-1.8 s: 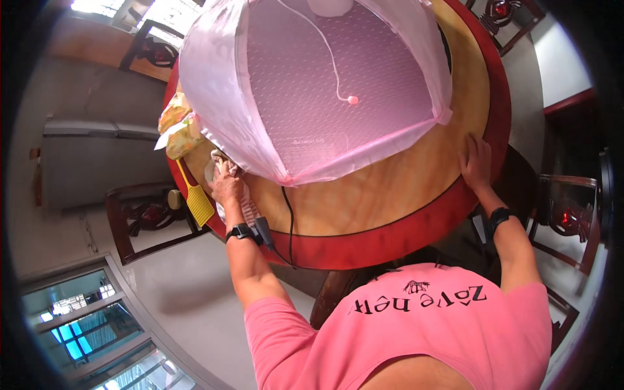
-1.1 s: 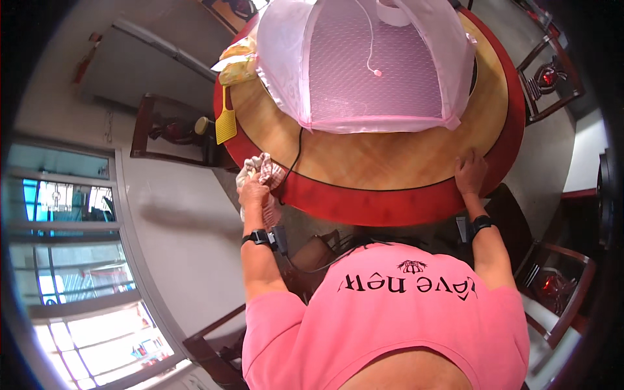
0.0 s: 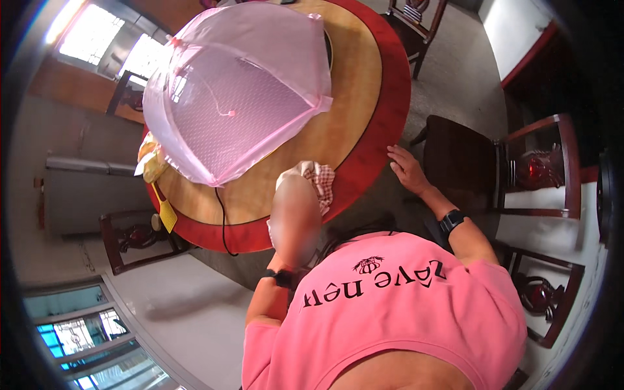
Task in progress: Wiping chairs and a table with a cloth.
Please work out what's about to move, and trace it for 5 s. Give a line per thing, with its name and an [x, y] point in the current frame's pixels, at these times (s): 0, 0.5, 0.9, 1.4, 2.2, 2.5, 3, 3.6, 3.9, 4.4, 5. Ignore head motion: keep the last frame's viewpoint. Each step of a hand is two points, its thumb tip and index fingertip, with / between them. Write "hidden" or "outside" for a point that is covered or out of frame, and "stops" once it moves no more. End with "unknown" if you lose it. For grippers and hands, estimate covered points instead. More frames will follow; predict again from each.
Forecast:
white and red checkered cloth: [307, 187] [337, 176] [342, 168] [376, 113] [380, 133] [381, 122] [335, 192] [375, 120] [372, 122] [373, 123] [384, 75]
left hand: [322, 210]/[318, 189] [298, 182]/[292, 171] [293, 195]/[288, 189] [296, 194]/[290, 187] [296, 194]/[289, 187] [296, 192]/[290, 185] [295, 194]/[289, 187] [295, 195]/[290, 189] [294, 196]/[288, 189] [304, 178]/[301, 176] [329, 162]/[328, 159]
right hand: [390, 167]/[386, 152] [334, 199]/[340, 162] [337, 183]/[333, 155] [374, 119]/[371, 96] [378, 145]/[368, 124] [380, 127]/[375, 100] [356, 209]/[329, 194] [375, 123]/[373, 97] [373, 124]/[369, 98] [374, 128]/[370, 101] [383, 76]/[378, 56]

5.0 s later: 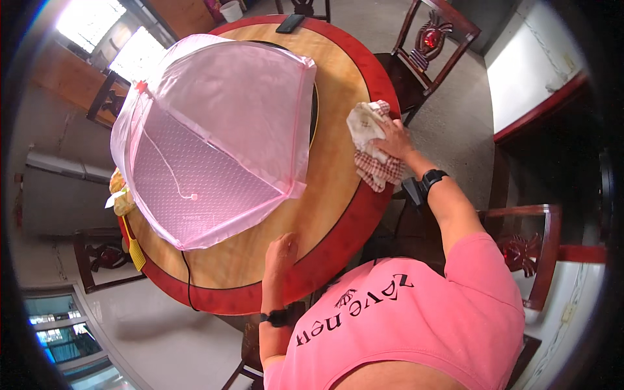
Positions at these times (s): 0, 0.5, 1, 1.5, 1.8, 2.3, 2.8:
white and red checkered cloth: [373, 142] [369, 106] [364, 121] [365, 172] [368, 146] [352, 96] [345, 109]
left hand: [296, 241]/[296, 235] [326, 212]/[322, 207] [328, 208]/[323, 203] [322, 208]/[320, 201] [317, 205]/[314, 201] [327, 182]/[321, 178] [365, 101]/[343, 99]
right hand: [372, 145]/[372, 118] [371, 103]/[367, 84] [373, 121]/[362, 102] [386, 179]/[362, 163] [382, 151]/[361, 133] [360, 92]/[342, 76] [368, 95]/[345, 81]

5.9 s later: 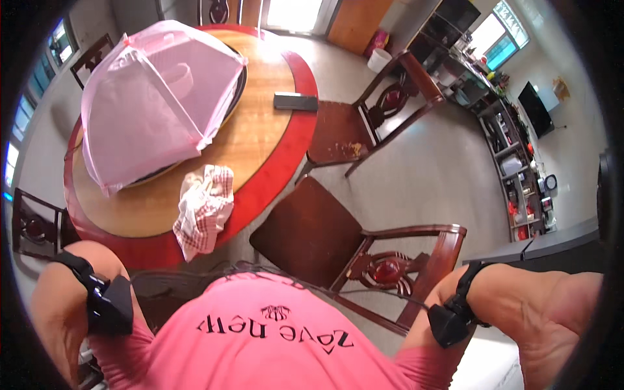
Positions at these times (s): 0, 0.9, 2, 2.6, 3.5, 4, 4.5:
white and red checkered cloth: [204, 208] [204, 208] [138, 230] [194, 202] [183, 209] [140, 222] [172, 212]

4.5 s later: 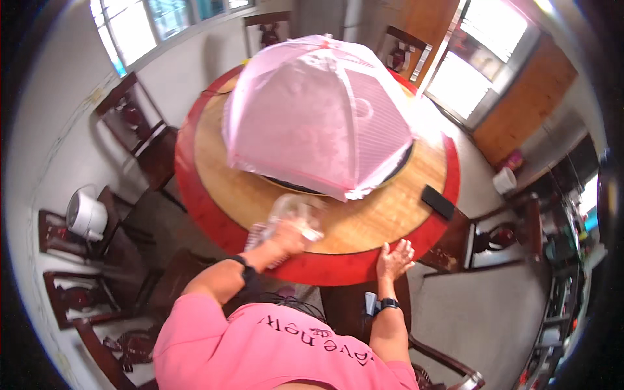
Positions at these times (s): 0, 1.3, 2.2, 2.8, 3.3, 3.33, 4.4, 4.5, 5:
white and red checkered cloth: [288, 223] [318, 245] [316, 263] [265, 215] [369, 240] [370, 240] [368, 232] [352, 245] [339, 262]
left hand: [309, 235]/[309, 209] [321, 256]/[331, 247] [309, 275]/[321, 268] [278, 207]/[271, 197] [365, 258]/[375, 251] [366, 258]/[377, 251] [359, 243]/[369, 237] [342, 256]/[352, 252] [328, 270]/[340, 266]

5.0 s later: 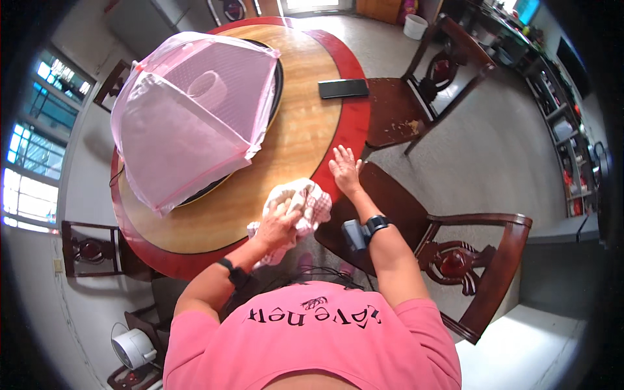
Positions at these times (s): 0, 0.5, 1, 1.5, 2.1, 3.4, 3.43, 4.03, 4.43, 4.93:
white and red checkered cloth: [293, 214] [322, 161] [315, 199] [314, 203] [291, 181] [300, 219] [300, 219] [300, 219] hidden hidden
left hand: [293, 226]/[300, 215] [332, 165]/[331, 151] [316, 208]/[320, 199] [321, 208]/[322, 199] [298, 182]/[296, 165] [511, 321]/[512, 322] [513, 317]/[514, 318] [526, 256]/[525, 256] [533, 243]/[531, 243] [545, 200]/[544, 199]
right hand: [331, 164]/[339, 150] [488, 220]/[493, 213] [491, 297]/[505, 297] [487, 296]/[495, 307] [485, 293]/[492, 305] [459, 356]/[458, 353] [459, 355]/[458, 352] [462, 352]/[458, 355] [513, 294]/[512, 293] [509, 293]/[507, 296]

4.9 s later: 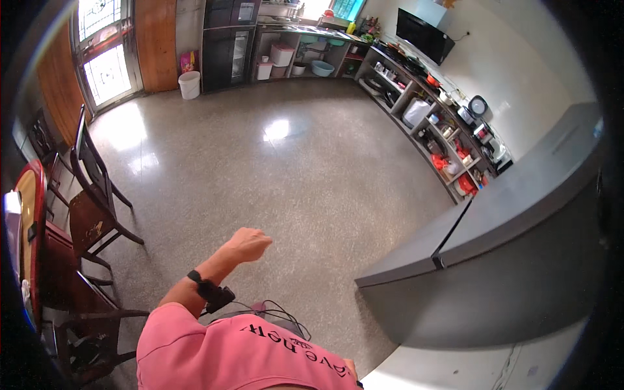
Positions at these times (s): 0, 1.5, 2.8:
left hand: [260, 246]/[263, 245] [319, 105]/[321, 108] [320, 69]/[320, 70]
right hand: [334, 359]/[335, 362] [365, 214]/[365, 217] [354, 99]/[354, 100]

